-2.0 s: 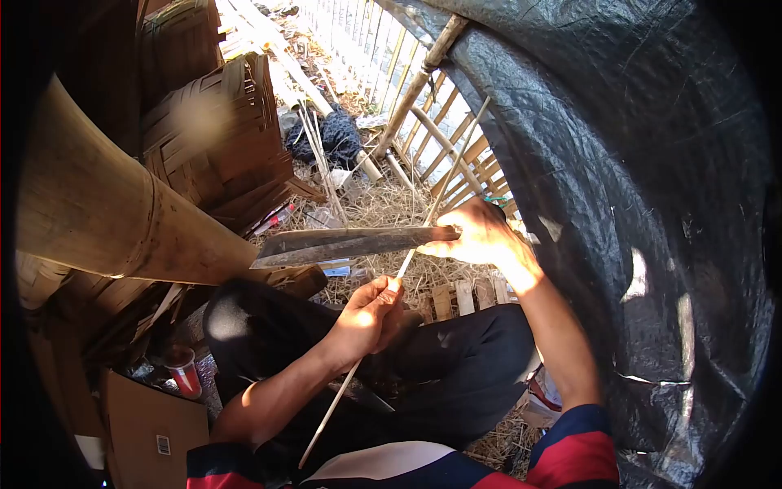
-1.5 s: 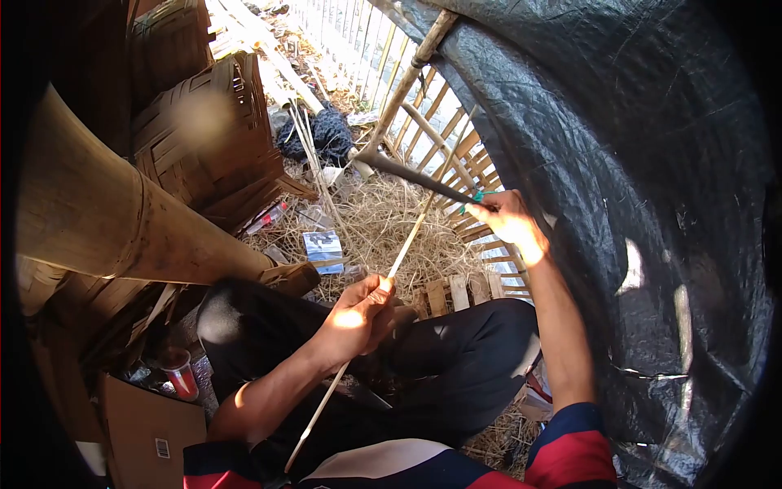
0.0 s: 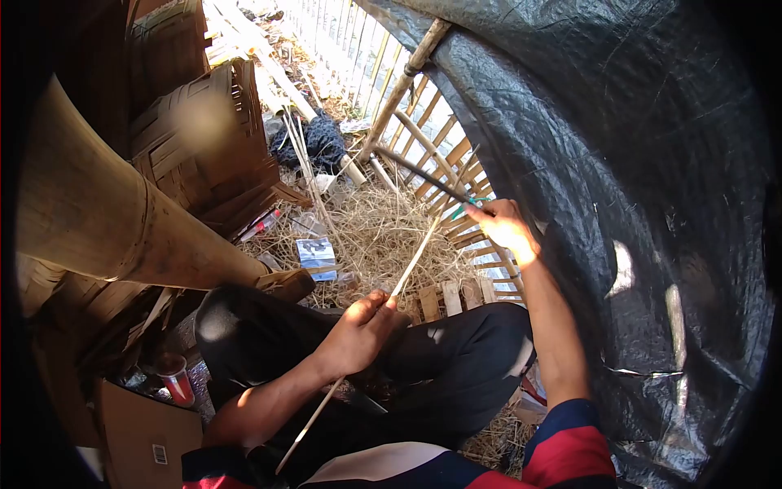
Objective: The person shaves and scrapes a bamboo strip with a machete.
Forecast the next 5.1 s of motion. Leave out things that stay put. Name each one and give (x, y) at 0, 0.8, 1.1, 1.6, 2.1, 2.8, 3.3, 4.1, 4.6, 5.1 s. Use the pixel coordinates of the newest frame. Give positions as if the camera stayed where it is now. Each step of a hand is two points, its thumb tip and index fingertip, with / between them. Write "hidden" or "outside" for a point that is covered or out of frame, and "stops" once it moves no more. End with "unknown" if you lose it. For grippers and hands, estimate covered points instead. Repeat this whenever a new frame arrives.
thin bamboo strip: (393, 295) (401, 306) (394, 300) (379, 281) (357, 281) (365, 286) (362, 271) (358, 250) (356, 244) (370, 248)
machete: (440, 185) (495, 178) (510, 177) (497, 185) (491, 211) (461, 226) (473, 237) (472, 233) (459, 222) (344, 253)
left hand: (396, 304)/(393, 320) (404, 318)/(406, 325) (386, 322)/(383, 316) (373, 303)/(367, 293) (350, 303)/(347, 293) (364, 304)/(357, 298) (359, 287)/(351, 280) (359, 255)/(364, 261) (356, 248)/(365, 254) (368, 262)/(373, 276)
right hand: (463, 212)/(483, 227) (507, 198)/(516, 222) (521, 207)/(527, 230) (505, 211)/(517, 221) (496, 228)/(517, 227) (487, 230)/(488, 223) (486, 237)/(489, 232) (488, 243)/(494, 245) (452, 231)/(459, 225) (409, 272)/(413, 259)

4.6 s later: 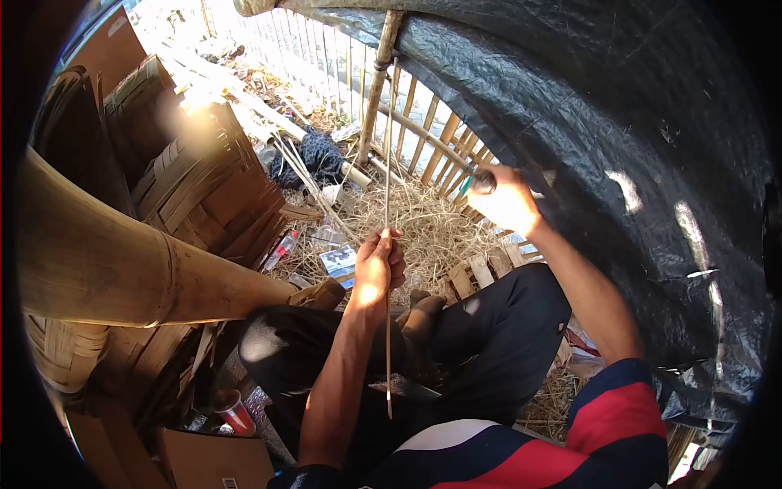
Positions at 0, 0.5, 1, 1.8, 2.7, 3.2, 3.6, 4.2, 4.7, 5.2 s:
thin bamboo strip: (387, 229) (402, 227) (410, 240) (411, 243) (415, 260) (420, 248) (427, 252) (433, 263) (439, 264) (435, 255)
machete: (477, 182) (378, 241) (397, 236) (404, 220) (433, 188) (429, 179) (455, 162) (472, 150) (498, 154) (516, 140)
left hand: (388, 232)/(398, 236) (404, 241)/(412, 253) (411, 248)/(417, 258) (413, 257)/(417, 264) (419, 267)/(422, 275) (426, 251)/(430, 265) (431, 272)/(426, 275) (438, 275)/(431, 281) (439, 280)/(435, 286) (435, 273)/(435, 278)
right hand: (473, 192)/(478, 186) (444, 241)/(445, 228) (459, 232)/(460, 221) (468, 222)/(473, 213) (486, 209)/(492, 201) (491, 202)/(490, 195) (493, 198)/(494, 184) (509, 191)/(514, 188) (522, 190)/(531, 184) (533, 182)/(540, 179)

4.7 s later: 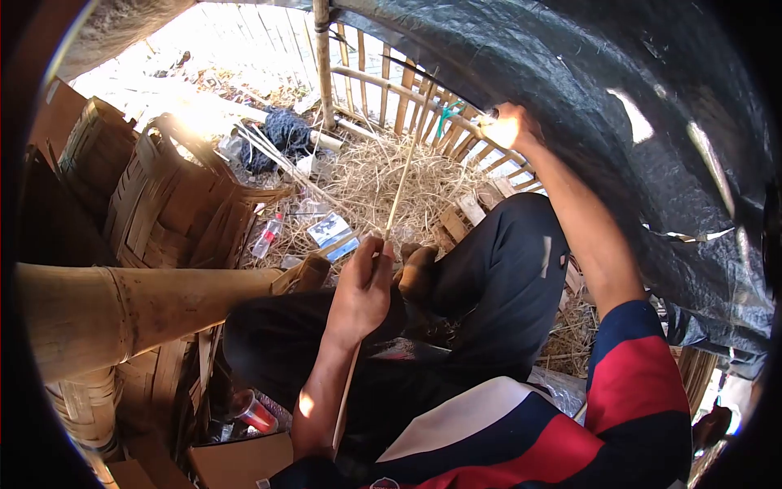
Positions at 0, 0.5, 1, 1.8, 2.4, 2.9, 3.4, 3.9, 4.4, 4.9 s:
thin bamboo strip: (386, 235) (376, 227) (360, 214) (354, 191) (357, 179) (358, 183) (356, 188) stops
machete: (450, 92) (467, 72) (422, 83) (353, 204) (353, 206) (352, 210) stops
left hand: (389, 253)/(387, 259) (379, 247)/(381, 252) (367, 229)/(367, 233) (364, 207)/(368, 238) (368, 213)/(374, 244) (367, 219)/(370, 247) (366, 222)/(367, 249) (364, 223)/(364, 249) (368, 223)/(373, 242) (365, 224)/(365, 251)
right hand: (484, 127)/(496, 119) (495, 116)/(505, 111) (480, 114)/(482, 105) (425, 164)/(418, 145) (423, 160)/(417, 141) (421, 170)/(404, 140) (416, 168)/(380, 139) (408, 179)/(360, 132) (410, 168)/(373, 129) (419, 176)/(419, 156)

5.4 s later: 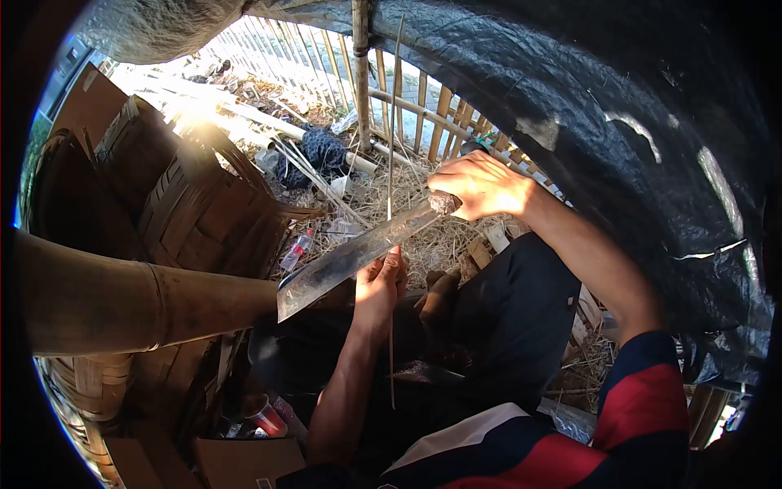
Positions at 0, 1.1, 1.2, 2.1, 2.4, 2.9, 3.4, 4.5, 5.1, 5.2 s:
thin bamboo strip: (390, 219) (388, 223) (388, 222) (390, 225) (393, 220) (393, 216) (378, 235) stops
machete: (381, 238) (383, 235) (383, 235) (382, 208) (370, 243) (384, 229) (395, 205) (375, 253) (385, 246) (386, 246)
left hand: (395, 245)/(396, 273) (410, 250)/(406, 262) (413, 250)/(406, 259) (399, 243)/(408, 247) (400, 247)/(413, 247) (399, 242)/(410, 246) (384, 253)/(396, 255) (387, 258)/(394, 271) (387, 259)/(382, 280) (391, 261)/(384, 282)
right hand: (459, 202)/(448, 189) (459, 212)/(455, 193) (456, 210)/(451, 189) (458, 208)/(449, 183) (453, 227)/(455, 214) (460, 210)/(463, 194) (470, 202)/(474, 193) (450, 222)/(454, 208) (454, 218)/(459, 203) (456, 216)/(461, 202)

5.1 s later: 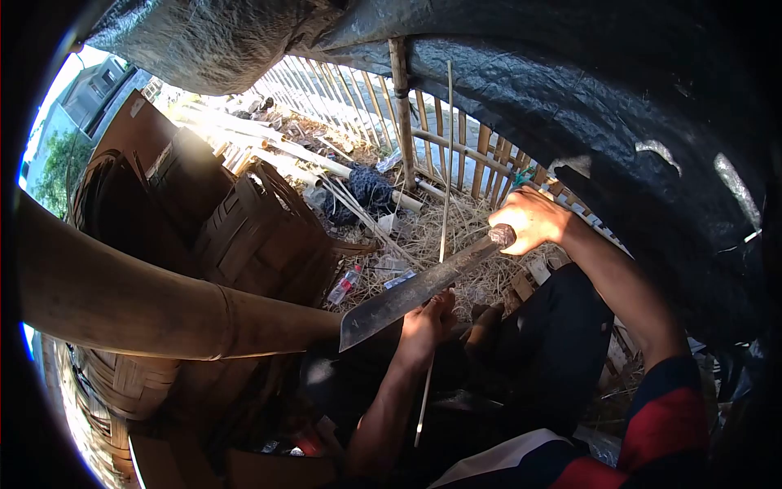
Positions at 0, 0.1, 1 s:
machete: (442, 275) (443, 275) (425, 272)

